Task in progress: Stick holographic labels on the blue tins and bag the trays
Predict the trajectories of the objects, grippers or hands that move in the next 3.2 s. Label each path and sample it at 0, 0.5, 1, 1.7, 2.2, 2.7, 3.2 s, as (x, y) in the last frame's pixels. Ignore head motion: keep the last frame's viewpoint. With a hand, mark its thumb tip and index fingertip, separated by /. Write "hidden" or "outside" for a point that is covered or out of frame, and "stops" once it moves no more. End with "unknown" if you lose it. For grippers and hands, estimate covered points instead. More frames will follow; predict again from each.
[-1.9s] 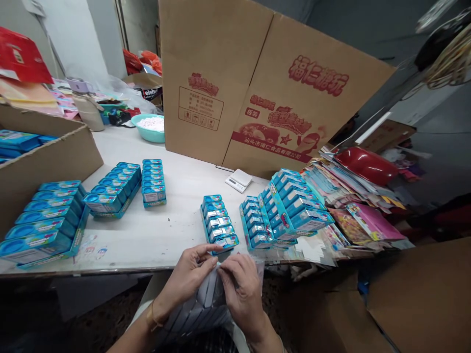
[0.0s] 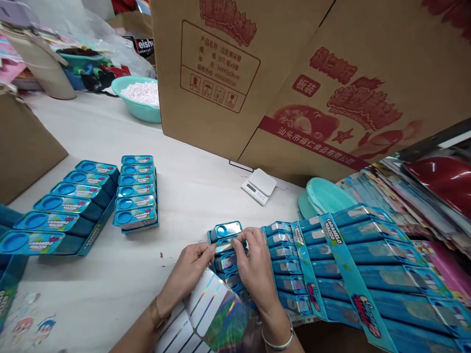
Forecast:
holographic label sheet: (206, 319) (203, 344) outside hidden hidden outside outside
holographic label strip: (224, 247) (225, 248) (232, 263) (232, 263) (232, 263) (232, 263) hidden
holographic label strip: hidden hidden hidden hidden hidden outside (217, 257)
left hand: (217, 244)/(208, 264) (219, 250)/(214, 268) (208, 342)/(207, 306) outside outside (191, 341)/(207, 319) (213, 257)/(203, 274)
right hand: (238, 239)/(236, 245) (242, 239)/(236, 233) outside outside outside outside (227, 246)/(229, 253)

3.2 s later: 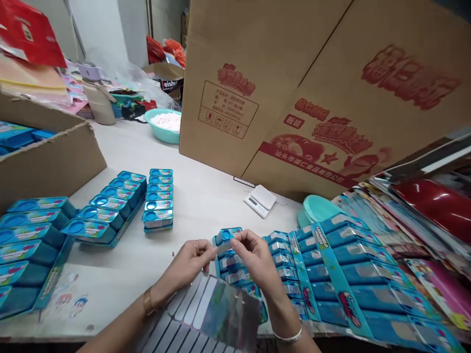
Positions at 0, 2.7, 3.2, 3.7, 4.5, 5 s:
holographic label sheet: (205, 318) (136, 302) (136, 302) (136, 302) outside outside
tray of blue tins: (159, 199) (155, 204) (201, 234) (254, 259) (259, 258) (259, 258)
right hand: (232, 237)/(233, 245) (159, 212)/(168, 196) (220, 279)/(224, 242) (301, 305)/(280, 270) outside outside

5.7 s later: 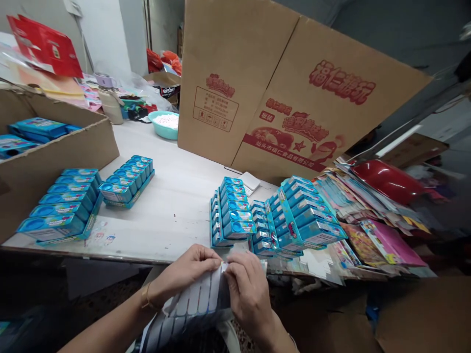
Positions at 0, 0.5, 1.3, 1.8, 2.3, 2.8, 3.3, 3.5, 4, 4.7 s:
holographic label sheet: (195, 304) (198, 290) (206, 273) (195, 295) (194, 307) (195, 301) (193, 298) (194, 299) (208, 296) (204, 252)
holographic label strip: hidden (230, 239) (236, 224) (237, 225) (237, 225) (237, 225) (237, 225) (237, 225) (237, 225) hidden
holographic label strip: hidden hidden hidden hidden hidden hidden hidden hidden (232, 243) (232, 212)
left hand: (220, 262)/(221, 272) (221, 265)/(223, 256) (232, 222)/(222, 238) (227, 240)/(223, 251) (230, 266)/(226, 280) (230, 261)/(227, 276) (228, 257)/(229, 270) (228, 258)/(227, 271) (212, 265)/(224, 247) (226, 208)/(214, 221)
right hand: (234, 273)/(227, 275) (242, 227)/(242, 237) (247, 219)/(247, 223) (238, 263)/(236, 251) (238, 271)/(230, 267) (236, 266)/(230, 266) (238, 267)/(228, 262) (236, 264)/(230, 264) (252, 235)/(251, 244) (255, 205)/(254, 203)

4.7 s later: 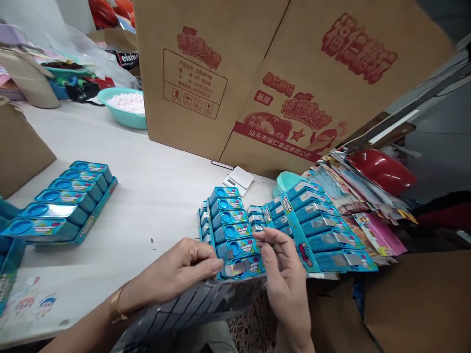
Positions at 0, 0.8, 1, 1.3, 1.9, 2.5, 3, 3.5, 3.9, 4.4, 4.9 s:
holographic label sheet: (195, 308) (201, 347) (195, 305) (196, 289) (201, 295) (196, 347) outside outside outside outside outside
holographic label strip: (235, 269) (237, 279) (234, 250) (234, 249) (233, 248) (237, 249) stops
left hand: (226, 262)/(208, 285) (230, 279)/(205, 304) (226, 247)/(208, 263) (229, 247)/(208, 260) (230, 248)/(216, 264) (219, 262)/(212, 285) outside/(240, 323) outside outside outside outside
right hand: (266, 246)/(262, 237) (254, 268)/(248, 255) (249, 241)/(247, 231) (247, 238)/(247, 231) (246, 241)/(239, 235) (260, 282)/(256, 268) (252, 348)/(246, 325) outside outside outside outside

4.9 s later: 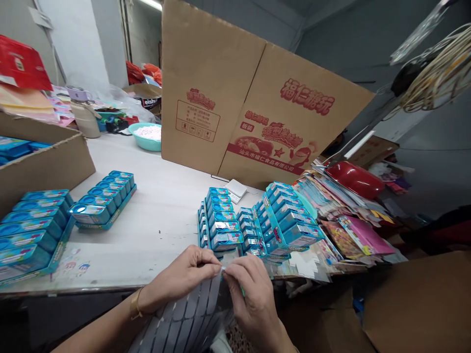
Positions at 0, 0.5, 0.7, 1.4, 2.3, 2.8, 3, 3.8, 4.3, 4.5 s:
holographic label sheet: (190, 314) (194, 306) (190, 297) (196, 239) (197, 256) (181, 301) (180, 320) (184, 321) (184, 303) (181, 292)
holographic label strip: hidden (229, 281) (221, 251) (218, 213) (220, 212) stops
holographic label strip: hidden hidden hidden hidden hidden hidden hidden hidden (219, 265) (219, 248)
left hand: (223, 269)/(220, 285) (206, 254)/(214, 253) (205, 266)/(216, 253) (215, 207)/(207, 224) (214, 214)/(204, 230) (212, 259)/(214, 253) (213, 283)/(215, 291) (216, 271)/(201, 285) (207, 254)/(207, 264) (200, 258)/(213, 241)
right hand: (232, 274)/(225, 278) (238, 265)/(235, 278) (236, 238)/(238, 244) (227, 206)/(229, 209) (235, 208)/(228, 203) (217, 268)/(212, 255) (219, 278)/(216, 277) (229, 276)/(221, 279) (232, 266)/(226, 275) (235, 237)/(235, 245)

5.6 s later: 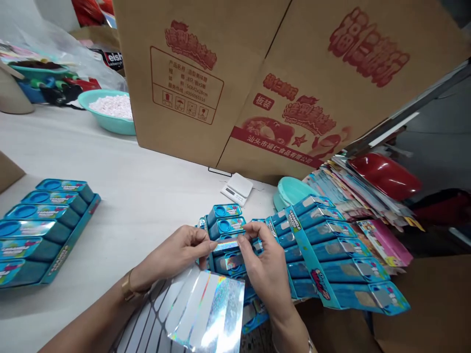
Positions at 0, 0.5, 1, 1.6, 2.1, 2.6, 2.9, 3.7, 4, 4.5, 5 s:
holographic label sheet: (190, 314) (188, 335) outside hidden hidden hidden outside (178, 310) (182, 285) (185, 288) outside
holographic label strip: hidden hidden hidden hidden hidden hidden hidden (224, 237) (222, 224) (224, 225) (234, 251)
left hand: (221, 243)/(205, 263) (222, 251)/(205, 264) (200, 321)/(192, 335) unknown
right hand: (243, 235)/(243, 231) (244, 237)/(237, 228) outside outside unknown

